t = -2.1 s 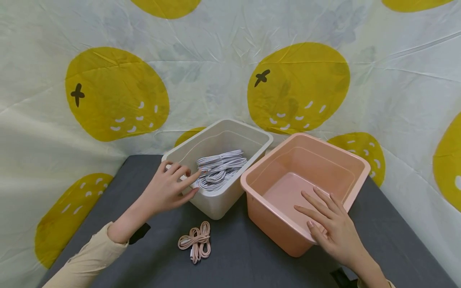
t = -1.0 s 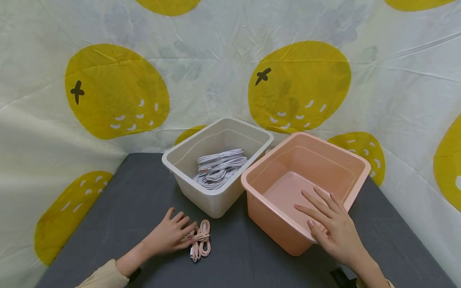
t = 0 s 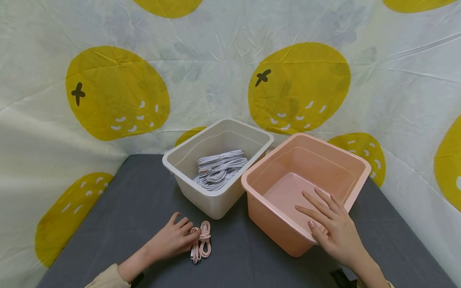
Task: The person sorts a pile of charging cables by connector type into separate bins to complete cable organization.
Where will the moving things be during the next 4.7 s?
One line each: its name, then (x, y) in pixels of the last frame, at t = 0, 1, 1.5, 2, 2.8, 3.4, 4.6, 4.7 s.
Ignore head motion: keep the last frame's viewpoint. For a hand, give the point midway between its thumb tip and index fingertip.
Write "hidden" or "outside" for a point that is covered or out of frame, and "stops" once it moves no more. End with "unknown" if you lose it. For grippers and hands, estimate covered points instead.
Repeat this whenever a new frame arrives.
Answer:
coiled pink charging cable: (199, 237) (190, 207) (218, 183) (264, 162) (306, 153) (294, 191) stops
left hand: (202, 239) (193, 210) (220, 182) (263, 160) (306, 149) (300, 157) (242, 187) (235, 191)

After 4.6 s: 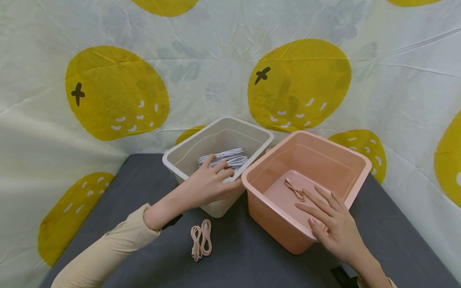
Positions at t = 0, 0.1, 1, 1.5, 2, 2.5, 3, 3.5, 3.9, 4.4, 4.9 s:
coiled pink charging cable: (196, 243) (196, 243) (196, 243) (196, 243) (196, 243) (196, 244) (192, 237) (198, 228) (200, 218) (222, 191) (260, 165)
left hand: (241, 186) (235, 190) (204, 229) (202, 244) (200, 251) (201, 249) (196, 239) (199, 227) (205, 218) (229, 190) (265, 167)
right hand: (308, 212) (308, 212) (307, 212) (307, 212) (307, 212) (307, 212) (308, 212) (306, 213) (315, 219) (317, 221) (317, 222)

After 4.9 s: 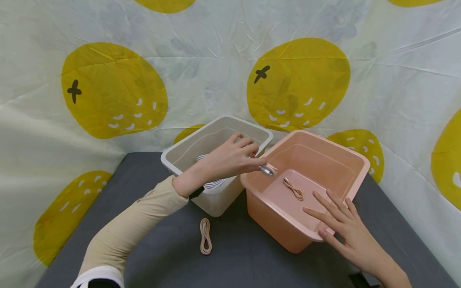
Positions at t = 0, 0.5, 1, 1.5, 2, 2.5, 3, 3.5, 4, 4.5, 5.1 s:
coiled pink charging cable: (261, 165) (289, 160) (300, 155) (285, 205) stops
left hand: (266, 167) (293, 161) (309, 156) (304, 152) (293, 160) (279, 176) (245, 189) (209, 209) (199, 222) (200, 233) (200, 241)

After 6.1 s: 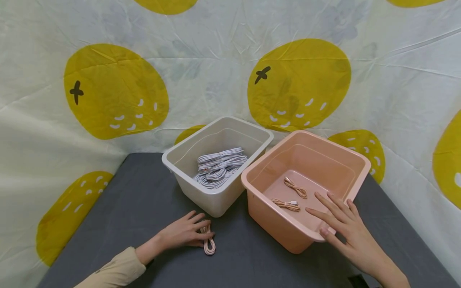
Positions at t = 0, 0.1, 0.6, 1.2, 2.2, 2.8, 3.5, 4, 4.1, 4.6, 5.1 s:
coiled pink charging cable: (207, 238) (206, 238) (206, 240) (205, 233) (216, 208) (268, 181) (299, 165) (297, 202) stops
left hand: (214, 243) (213, 244) (213, 245) (211, 237) (224, 211) (269, 178) (305, 165) (301, 149) (301, 151) (286, 168) (263, 185)

